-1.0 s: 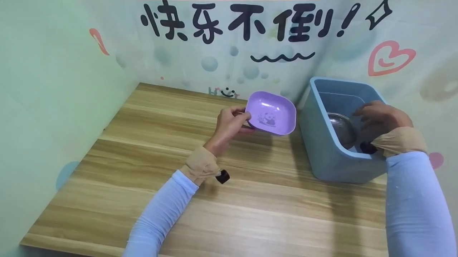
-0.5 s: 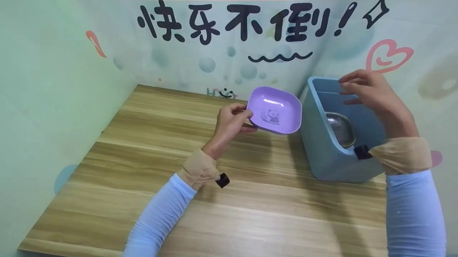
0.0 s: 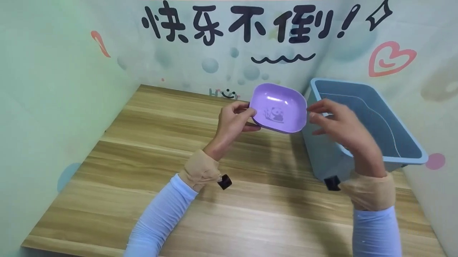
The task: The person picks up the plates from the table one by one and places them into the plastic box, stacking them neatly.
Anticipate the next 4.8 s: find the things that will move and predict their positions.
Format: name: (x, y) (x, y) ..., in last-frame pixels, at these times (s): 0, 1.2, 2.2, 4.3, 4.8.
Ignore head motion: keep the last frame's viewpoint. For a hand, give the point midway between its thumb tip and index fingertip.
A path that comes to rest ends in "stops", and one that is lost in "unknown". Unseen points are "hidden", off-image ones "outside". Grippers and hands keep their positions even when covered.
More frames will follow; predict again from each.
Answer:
purple plastic plate: (278, 108) (280, 109) (310, 98) (344, 125) (344, 127)
left hand: (254, 104) (255, 107) (261, 121) (271, 141) (271, 141)
right hand: (306, 107) (292, 109) (324, 99) (348, 116) (360, 90)

